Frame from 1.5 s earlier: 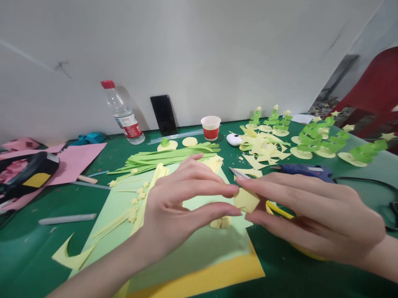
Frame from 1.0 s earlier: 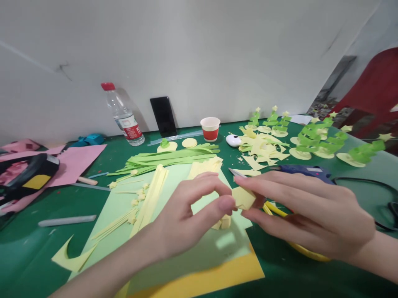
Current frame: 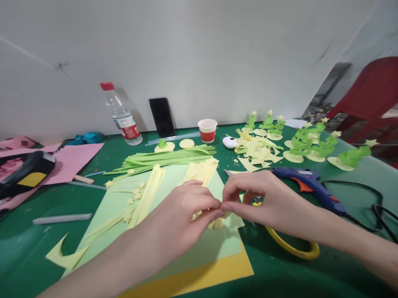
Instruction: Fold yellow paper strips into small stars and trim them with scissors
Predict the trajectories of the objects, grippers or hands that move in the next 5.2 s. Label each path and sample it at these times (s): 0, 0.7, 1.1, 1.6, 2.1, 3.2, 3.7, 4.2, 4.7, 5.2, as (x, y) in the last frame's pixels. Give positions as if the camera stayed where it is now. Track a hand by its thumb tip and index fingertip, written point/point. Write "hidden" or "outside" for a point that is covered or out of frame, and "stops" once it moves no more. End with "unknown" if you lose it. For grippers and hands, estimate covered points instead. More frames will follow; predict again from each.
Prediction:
small folded yellow paper star: (222, 207) (206, 239) hidden hidden hidden hidden hidden hidden hidden hidden
long yellow paper strip: hidden hidden (127, 259) (139, 262) (198, 260) (218, 223) (194, 227) (201, 220) (216, 202) (233, 223)
left hand: (220, 207)/(218, 228) (210, 236)/(209, 271) (152, 206)/(152, 211) (153, 207)/(148, 216) (203, 222)/(193, 237) (218, 195)/(230, 201) (218, 194)/(217, 199) (221, 193)/(215, 214) (219, 207)/(220, 229) (206, 195)/(221, 201)
right hand: (221, 202)/(226, 212) (212, 241)/(213, 252) (211, 210)/(214, 215) (210, 212)/(213, 216) (202, 219)/(213, 232) (220, 206)/(231, 196) (230, 185)/(244, 205) (229, 204)/(245, 226) (210, 230)/(225, 211) (222, 211)/(233, 203)

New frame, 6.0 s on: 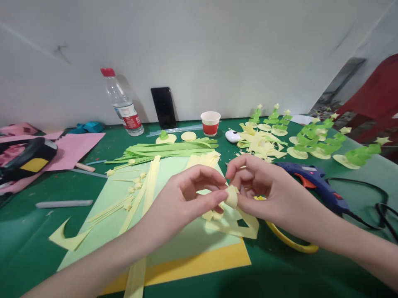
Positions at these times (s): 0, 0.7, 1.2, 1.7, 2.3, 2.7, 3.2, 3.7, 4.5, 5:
long yellow paper strip: (233, 199) (234, 197) (228, 206) (225, 194) (228, 198) (233, 200) (234, 202) (236, 229) (230, 222) (232, 224)
left hand: (231, 193)/(229, 189) (225, 187)/(228, 187) (239, 218)/(244, 186) (229, 199)/(232, 192) (234, 206)/(238, 200) (231, 205)/(232, 204) (227, 199)/(231, 203) (229, 209)/(235, 202) (229, 203)/(223, 224) (231, 199)/(215, 227)
right hand: (232, 199)/(228, 186) (228, 198)/(234, 178) (223, 183)/(227, 172) (235, 191)/(243, 183) (233, 192)/(236, 190) (234, 190)/(237, 187) (234, 194)/(237, 201) (227, 215)/(238, 233) (226, 200)/(241, 226) (232, 191)/(243, 213)

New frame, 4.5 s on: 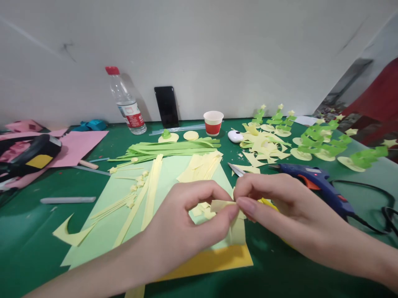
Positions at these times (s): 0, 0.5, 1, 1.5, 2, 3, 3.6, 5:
long yellow paper strip: (235, 222) (237, 223) (235, 227) (238, 231) (235, 234) (232, 227) (233, 232) (235, 196)
left hand: (233, 203)/(228, 224) (236, 198)/(219, 226) (236, 204)/(220, 237) (227, 199)/(215, 238) (222, 193)/(211, 231) (221, 191)/(214, 226) (231, 201)/(220, 235) (224, 187)/(226, 196)
right hand: (231, 200)/(246, 226) (237, 190)/(248, 212) (233, 197)/(247, 221) (228, 200)/(259, 231) (215, 212)/(254, 237) (226, 209)/(254, 243) (228, 200)/(253, 240) (238, 199)/(256, 228)

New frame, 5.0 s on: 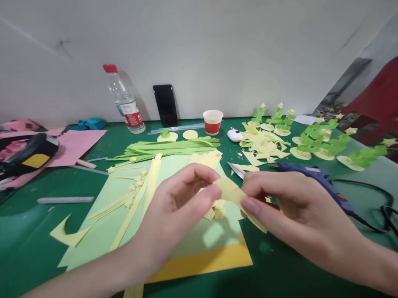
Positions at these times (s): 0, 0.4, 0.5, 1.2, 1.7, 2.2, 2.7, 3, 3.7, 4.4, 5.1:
long yellow paper strip: (235, 195) (237, 213) (237, 213) (228, 217) (239, 209) (238, 210) (239, 217) (228, 219) (230, 208) (238, 228) (240, 227)
left hand: (223, 187)/(226, 195) (231, 205)/(234, 217) (230, 204)/(233, 217) (229, 195)/(229, 225) (232, 200)/(231, 200) (232, 195)/(229, 214) (232, 195)/(232, 218) (234, 198)/(232, 212) (234, 196)/(233, 209) (227, 201)/(225, 238) (230, 201)/(223, 231)
right hand: (237, 198)/(256, 228) (243, 205)/(265, 236) (244, 205)/(266, 236) (228, 210)/(250, 238) (232, 198)/(249, 228) (232, 202)/(242, 236) (239, 202)/(242, 220) (237, 208)/(236, 226) (239, 194)/(242, 215) (231, 205)/(263, 235) (233, 194)/(272, 225)

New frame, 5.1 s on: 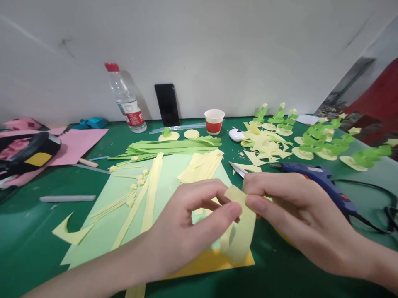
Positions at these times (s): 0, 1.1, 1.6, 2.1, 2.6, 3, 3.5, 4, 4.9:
long yellow paper strip: (244, 226) (236, 230) (235, 230) (228, 212) (231, 232) (228, 221) (230, 207) (206, 228) (211, 220)
left hand: (234, 200)/(227, 230) (233, 200)/(224, 227) (232, 202)/(223, 235) (222, 192)/(219, 226) (227, 198)/(227, 231) (224, 187)/(217, 218) (220, 178)/(223, 206) (232, 185)/(223, 193) (228, 188)/(224, 195)
right hand: (237, 194)/(277, 225) (235, 196)/(274, 224) (233, 203)/(257, 231) (225, 206)/(237, 219) (223, 216)/(260, 238) (222, 210)/(256, 228) (227, 199)/(254, 215) (229, 192)/(239, 215) (224, 206)/(253, 232)

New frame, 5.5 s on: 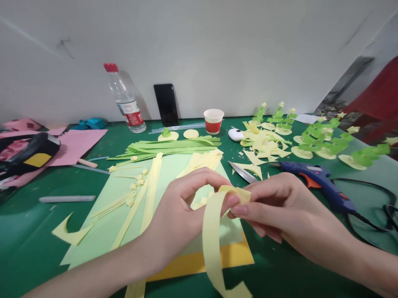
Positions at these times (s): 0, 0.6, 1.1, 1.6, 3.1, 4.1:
long yellow paper strip: (211, 225) (197, 219) (195, 200) (228, 177) (241, 178) (236, 183)
left hand: (237, 193)/(233, 203) (225, 194)/(245, 197) (236, 197)/(240, 199) (233, 192)/(234, 205) (234, 210)/(273, 216) (233, 194)/(228, 191)
right hand: (224, 210)/(260, 238) (227, 204)/(239, 203) (226, 210)/(244, 203) (235, 204)/(242, 217) (241, 193)/(234, 227) (228, 199)/(238, 218)

